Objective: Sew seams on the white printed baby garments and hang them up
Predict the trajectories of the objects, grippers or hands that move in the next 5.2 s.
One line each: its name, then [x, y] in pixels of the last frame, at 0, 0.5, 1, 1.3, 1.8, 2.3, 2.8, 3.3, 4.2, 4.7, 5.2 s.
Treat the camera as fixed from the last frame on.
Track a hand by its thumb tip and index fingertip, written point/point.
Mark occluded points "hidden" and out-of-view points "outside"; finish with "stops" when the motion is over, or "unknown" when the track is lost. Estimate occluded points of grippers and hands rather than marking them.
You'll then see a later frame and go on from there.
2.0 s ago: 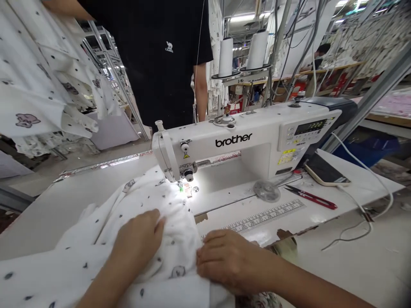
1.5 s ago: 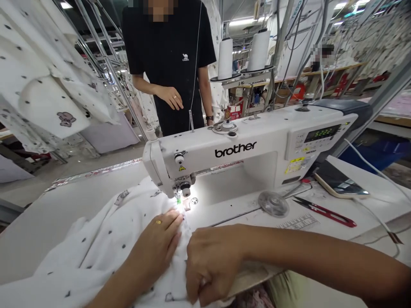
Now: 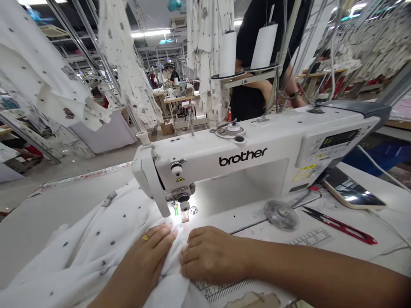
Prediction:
white printed baby garment: [103, 248] [102, 244] [99, 243] [100, 252] [89, 262] [101, 254] [106, 251] [97, 247] [100, 249] [84, 249] [80, 250]
left hand: [166, 247]/[180, 232] [167, 237]/[177, 225] [166, 225]/[171, 224] [168, 247]/[176, 233] [160, 228]/[163, 241] [167, 252]/[184, 243] [168, 253]/[183, 244] [168, 238]/[183, 227] [167, 237]/[180, 232] [163, 229]/[179, 222] [155, 230]/[171, 221]
right hand: [187, 270]/[198, 273] [184, 246]/[192, 253] [183, 231]/[182, 236] [188, 232]/[183, 230] [188, 245]/[185, 245] [196, 252]/[188, 254] [187, 240]/[183, 235] [185, 231]/[183, 228] [185, 233]/[186, 231] [183, 235]/[180, 221] [188, 268]/[182, 260]

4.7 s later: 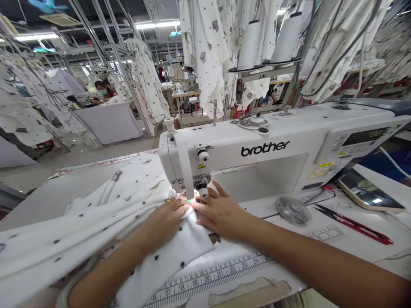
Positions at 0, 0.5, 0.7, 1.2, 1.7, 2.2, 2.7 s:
left hand: [176, 215]/[191, 210] [169, 216]/[184, 209] [163, 228]/[177, 216] [187, 234]/[194, 240] [179, 221]/[192, 216] [186, 222]/[190, 229] [187, 222]/[196, 218]
right hand: [195, 222]/[192, 209] [203, 251]/[197, 244] [205, 268]/[204, 260] [207, 281]/[204, 267] [203, 263]/[192, 246] [202, 234]/[201, 232] [202, 225]/[199, 223]

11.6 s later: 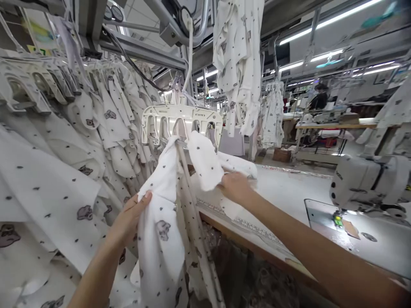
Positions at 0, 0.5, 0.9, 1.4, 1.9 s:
white printed baby garment: [177, 210] [171, 199] [192, 192] [197, 201] [196, 203]
left hand: [151, 191]/[154, 190] [144, 187]/[146, 184] [161, 186]/[156, 183] [186, 200]/[180, 196] [175, 211]/[173, 206]

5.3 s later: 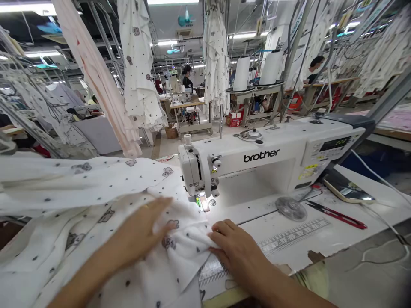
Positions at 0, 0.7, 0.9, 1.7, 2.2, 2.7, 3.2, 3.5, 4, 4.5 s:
white printed baby garment: [103, 222] [117, 236] [111, 240] [121, 229] [124, 225] [118, 226] [114, 225] [104, 217] [106, 230] [118, 220]
right hand: [215, 250]/[210, 244] [190, 287]/[182, 243] [208, 270]/[195, 243] [213, 268]/[203, 259] [191, 250]/[195, 230] [196, 247]/[197, 250] [193, 246]/[198, 242] [194, 244]/[202, 243] [208, 237]/[200, 230] [203, 261]/[195, 258]

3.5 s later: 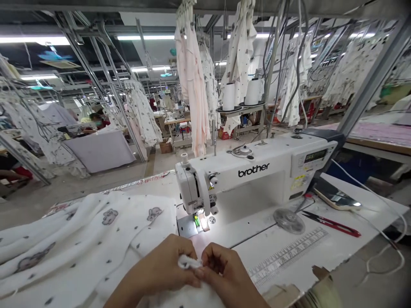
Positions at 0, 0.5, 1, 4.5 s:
white printed baby garment: [96, 248] [97, 264] [111, 251] [133, 235]
left hand: [200, 289]/[194, 272] [206, 304]/[199, 286] [203, 286]/[201, 285] [180, 233]/[176, 227]
right hand: [196, 270]/[204, 269] [210, 261]/[201, 253] [207, 291]/[198, 288] [217, 257]/[210, 251]

